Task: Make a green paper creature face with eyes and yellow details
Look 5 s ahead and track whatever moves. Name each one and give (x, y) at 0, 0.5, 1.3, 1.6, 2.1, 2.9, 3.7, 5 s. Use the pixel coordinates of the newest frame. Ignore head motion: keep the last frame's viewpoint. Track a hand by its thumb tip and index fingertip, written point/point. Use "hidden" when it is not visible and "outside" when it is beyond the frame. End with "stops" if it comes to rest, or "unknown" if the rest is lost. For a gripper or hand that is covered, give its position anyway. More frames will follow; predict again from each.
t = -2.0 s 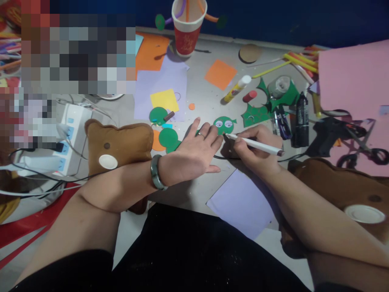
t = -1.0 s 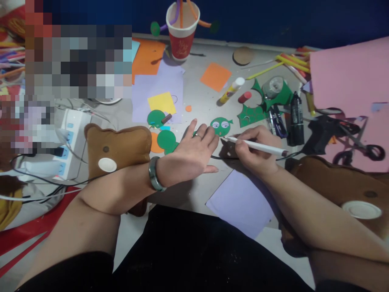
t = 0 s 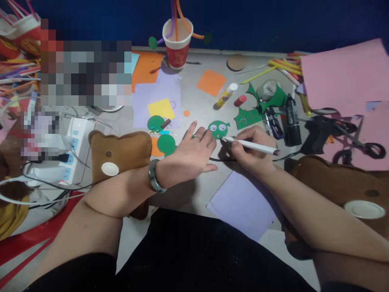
white marker pen: (252, 145) (243, 144) (249, 143) (254, 143) (251, 142) (238, 143) (256, 139) (248, 143)
right hand: (232, 141)/(237, 143) (226, 142)/(229, 142) (231, 138)/(235, 140) (236, 138)/(240, 141) (233, 137)/(238, 140) (223, 141)/(224, 140) (238, 134)/(243, 137) (230, 140)/(235, 140)

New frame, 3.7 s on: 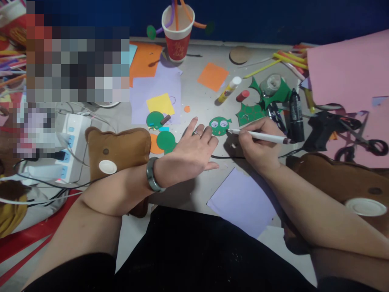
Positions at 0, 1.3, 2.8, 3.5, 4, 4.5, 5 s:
white marker pen: (258, 135) (250, 139) (259, 137) (274, 129) (269, 130) (267, 128) (262, 130)
left hand: (215, 161)/(212, 140) (214, 161)/(212, 140) (213, 161)/(211, 139) (203, 134)/(201, 133) (201, 132)/(198, 131) stops
right hand: (240, 131)/(245, 134) (231, 136)/(236, 136) (239, 129)/(243, 131) (263, 119)/(253, 119) (254, 121)/(246, 121) (251, 122)/(245, 120) (242, 125)/(241, 123)

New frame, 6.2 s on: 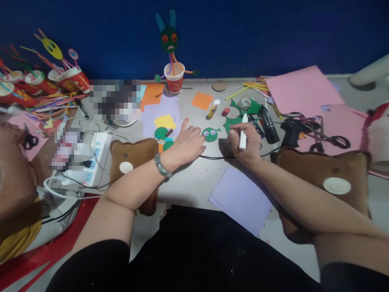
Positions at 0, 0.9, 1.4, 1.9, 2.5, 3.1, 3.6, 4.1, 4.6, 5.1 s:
white marker pen: (244, 133) (246, 129) (239, 141) stops
small yellow paper square: (165, 122) (165, 122) (165, 122) (165, 122) (165, 122) (165, 122) (165, 122) (167, 121) (164, 116) (168, 111)
lavender paper sheet: (241, 200) (241, 200) (241, 200) (241, 200) (241, 200) (239, 195) (242, 198) (244, 196) (243, 193) (243, 190)
left hand: (202, 143)/(200, 143) (199, 149)/(193, 150) (185, 131)/(190, 132) (155, 104)/(160, 103) (158, 106)/(162, 104) (152, 107)/(154, 109) (160, 126)/(159, 118) (155, 127)/(159, 120) (154, 114)/(157, 113) (159, 110)/(164, 106)
right hand: (229, 131)/(228, 128) (248, 143)/(239, 135) (245, 142)/(235, 132) unknown

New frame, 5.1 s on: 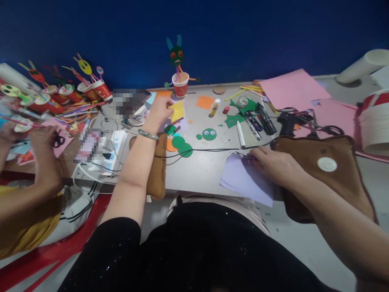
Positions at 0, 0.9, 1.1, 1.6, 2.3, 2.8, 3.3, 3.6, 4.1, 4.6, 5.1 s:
small yellow paper square: (176, 112) (186, 109) (205, 115) (213, 115) (213, 115) (226, 106) (230, 106) (223, 111) (220, 112) (219, 112) (221, 109)
left hand: (168, 111)/(173, 108) (181, 110)/(181, 111) (202, 114)/(199, 115) (206, 110)/(200, 117) (205, 120)/(201, 119) (225, 133)/(232, 120) (222, 127)/(218, 127) (217, 125)/(217, 123) (212, 123)/(218, 113) (215, 125)/(218, 119) (215, 122)/(218, 117)
right hand: (253, 158)/(252, 156) (244, 150)/(246, 149) (223, 141)/(226, 135) (222, 119)/(220, 123) (219, 124)/(228, 120) (223, 120)/(235, 116) (225, 119)/(236, 116) (220, 124)/(229, 120) (223, 120)/(231, 118) (220, 124)/(223, 120) (222, 122)/(225, 117)

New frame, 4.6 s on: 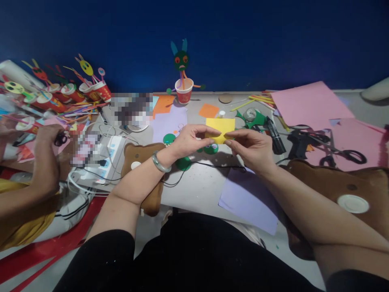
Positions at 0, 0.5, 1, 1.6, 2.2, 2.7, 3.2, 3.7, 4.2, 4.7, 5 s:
small yellow paper square: (221, 130) (222, 127) (221, 130) (215, 146) (214, 151) (213, 154) (215, 149) (216, 149) (215, 150) (214, 151) (214, 153)
left hand: (216, 141)/(219, 135) (217, 138)/(219, 133) (215, 136)/(218, 134) (218, 140)/(210, 140) (216, 146)/(210, 147) (220, 148)/(206, 150) (222, 149)/(206, 148) (224, 148)/(205, 148) (224, 149)/(205, 149) (227, 140)/(201, 147) (224, 148)/(202, 151)
right hand: (221, 142)/(225, 136) (224, 139)/(228, 133) (225, 138)/(228, 140) (219, 141)/(226, 143) (216, 142)/(223, 149) (212, 152)/(216, 148) (213, 152)/(216, 140) (215, 150)/(217, 139) (215, 151)/(216, 141) (214, 144)/(219, 147) (213, 146)/(217, 148)

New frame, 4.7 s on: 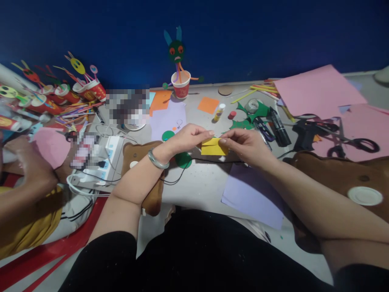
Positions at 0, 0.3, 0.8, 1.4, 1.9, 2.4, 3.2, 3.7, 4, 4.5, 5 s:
small yellow paper square: (215, 147) (215, 150) (216, 150) (215, 150) (219, 138) (219, 146) (220, 145) (218, 150) (218, 150) (215, 149) (214, 152)
left hand: (228, 135)/(201, 144) (225, 144)/(202, 147) (213, 143)/(208, 148) (221, 147)/(207, 147) (214, 145)/(214, 132) (213, 144)/(214, 142) (210, 139)/(218, 140) (229, 145)/(211, 147) (227, 144)/(210, 146) (213, 142)/(206, 149) (212, 144)/(207, 150)
right hand: (214, 140)/(220, 143) (214, 142)/(218, 143) (214, 139)/(219, 143) (212, 144)/(218, 145) (217, 149)/(220, 129) (216, 144)/(220, 140) (224, 140)/(222, 142) (226, 147)/(218, 145) (226, 146)/(218, 144) (220, 139)/(217, 142) (212, 145)/(220, 150)

